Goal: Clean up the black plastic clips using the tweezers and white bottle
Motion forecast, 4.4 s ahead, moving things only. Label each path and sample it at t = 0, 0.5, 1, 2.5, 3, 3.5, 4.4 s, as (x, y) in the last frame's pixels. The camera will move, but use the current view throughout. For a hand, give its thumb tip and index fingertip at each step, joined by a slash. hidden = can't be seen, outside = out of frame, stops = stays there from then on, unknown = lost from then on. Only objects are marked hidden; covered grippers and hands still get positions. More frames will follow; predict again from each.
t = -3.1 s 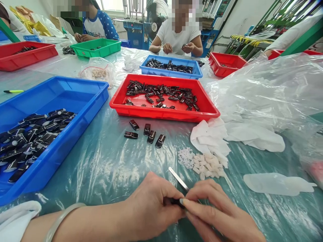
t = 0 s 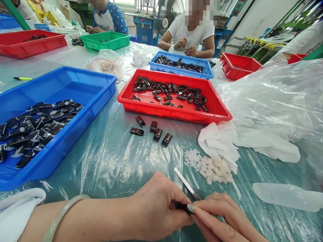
black plastic clip: (184, 207) (183, 206) (191, 213) hidden hidden hidden hidden
black plastic clip: (137, 132) (137, 132) (137, 132) (137, 132) (142, 136) (147, 141) (188, 211)
metal tweezers: (192, 192) (192, 192) (192, 192) (192, 192) (192, 192) (203, 199) (210, 207)
left hand: (192, 221)/(188, 232) (193, 218)/(187, 228) (201, 185)/(189, 220) (124, 131)/(120, 125) unknown

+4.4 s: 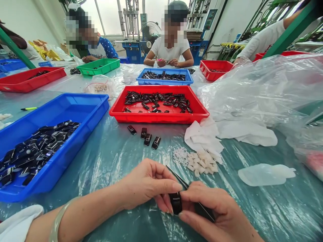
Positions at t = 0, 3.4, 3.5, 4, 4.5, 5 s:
black plastic clip: (176, 202) (177, 204) (178, 205) (179, 210) (179, 213) (178, 213)
metal tweezers: (191, 193) hidden (240, 190) (219, 172) (202, 175) (199, 177)
left hand: (184, 185)/(179, 188) (184, 213)/(187, 217) (184, 215)/(189, 215) (187, 203)/(188, 217) (187, 207)/(180, 220) (188, 208)/(179, 219)

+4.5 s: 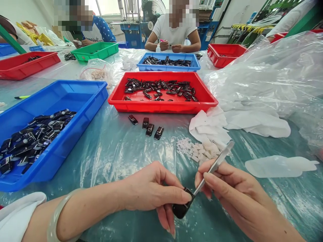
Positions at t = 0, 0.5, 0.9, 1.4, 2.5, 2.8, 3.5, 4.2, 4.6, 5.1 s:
black plastic clip: (183, 204) (182, 204) (182, 204) (182, 203) (188, 209) (187, 212) (186, 205) (187, 205) (179, 197) (179, 196)
metal tweezers: (214, 167) (211, 169) (211, 169) (210, 169) (234, 162) (188, 187) stops
small white pad: hidden hidden hidden hidden (187, 197) (190, 195) (190, 191) (187, 189) (187, 193) (187, 198)
left hand: (194, 199)/(185, 211) (195, 199)/(184, 210) (192, 198)/(184, 211) (194, 198)/(184, 210) (196, 220)/(200, 216) (193, 226)/(205, 213) (192, 216)/(203, 211) (188, 211)/(201, 213) (180, 203)/(194, 206) (181, 201)/(192, 206)
right hand: (204, 172)/(197, 174) (200, 175)/(195, 178) (199, 175)/(193, 178) (198, 175)/(192, 179) (217, 166)/(213, 168) (198, 185)/(192, 175) (200, 196)/(178, 184) (198, 191)/(189, 194) unknown

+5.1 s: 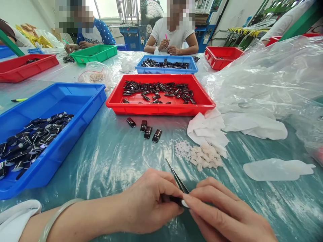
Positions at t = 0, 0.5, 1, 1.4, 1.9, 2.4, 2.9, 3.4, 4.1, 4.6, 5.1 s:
black plastic clip: (177, 201) (177, 198) (175, 186) (178, 192) (180, 200) (180, 203) (182, 202) (182, 205) (181, 208) (183, 211) (184, 214)
translucent white squeeze bottle: (276, 170) (276, 170) (276, 170) (275, 171) (215, 186) (208, 192) (211, 195) (213, 195) (214, 196) (221, 197) (222, 198)
left hand: (179, 207)/(190, 212) (178, 207)/(186, 215) (182, 195)/(178, 203) (190, 205)/(185, 207) (186, 215)/(189, 215) (183, 215)/(181, 218) (184, 217)/(188, 218) (182, 220)/(181, 224) (185, 223)/(179, 228) (188, 230)/(197, 221) (188, 232)/(198, 223)
right hand: (198, 208)/(183, 205) (194, 212)/(184, 209) (316, 162)/outside (246, 171)/(248, 160) (226, 177)/(199, 163) (216, 216)/(194, 172) (221, 198)/(197, 177) (225, 197)/(196, 180) (221, 205)/(196, 183) (229, 196)/(201, 184) (227, 185)/(202, 177)

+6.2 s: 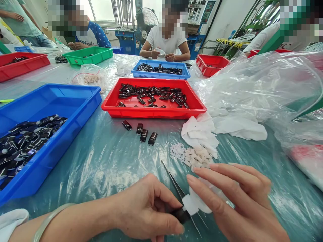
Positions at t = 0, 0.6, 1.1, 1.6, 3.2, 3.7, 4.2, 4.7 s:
black plastic clip: (180, 215) (175, 210) (175, 210) (173, 207) (170, 200) stops
translucent white squeeze bottle: (204, 196) (229, 164) (247, 169) stops
left hand: (185, 232)/(172, 231) (182, 227)/(188, 213) (176, 222)/(187, 215) (177, 222)/(185, 214) (175, 212)/(182, 216) (175, 211)/(182, 217) (175, 211)/(178, 218) (175, 213)/(176, 216)
right hand: (210, 196)/(188, 181) (212, 168)/(214, 150) (228, 170)/(230, 155) (226, 192)/(220, 187) unknown

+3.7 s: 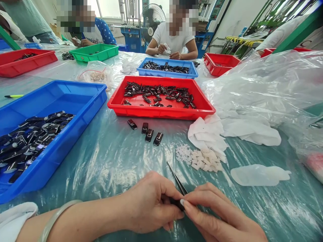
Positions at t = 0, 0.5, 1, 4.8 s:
black plastic clip: (177, 203) (176, 201) (178, 202) (85, 133)
left hand: (182, 216)/(189, 222) (182, 215)/(185, 223) (182, 217)/(183, 220) (86, 137)/(97, 126)

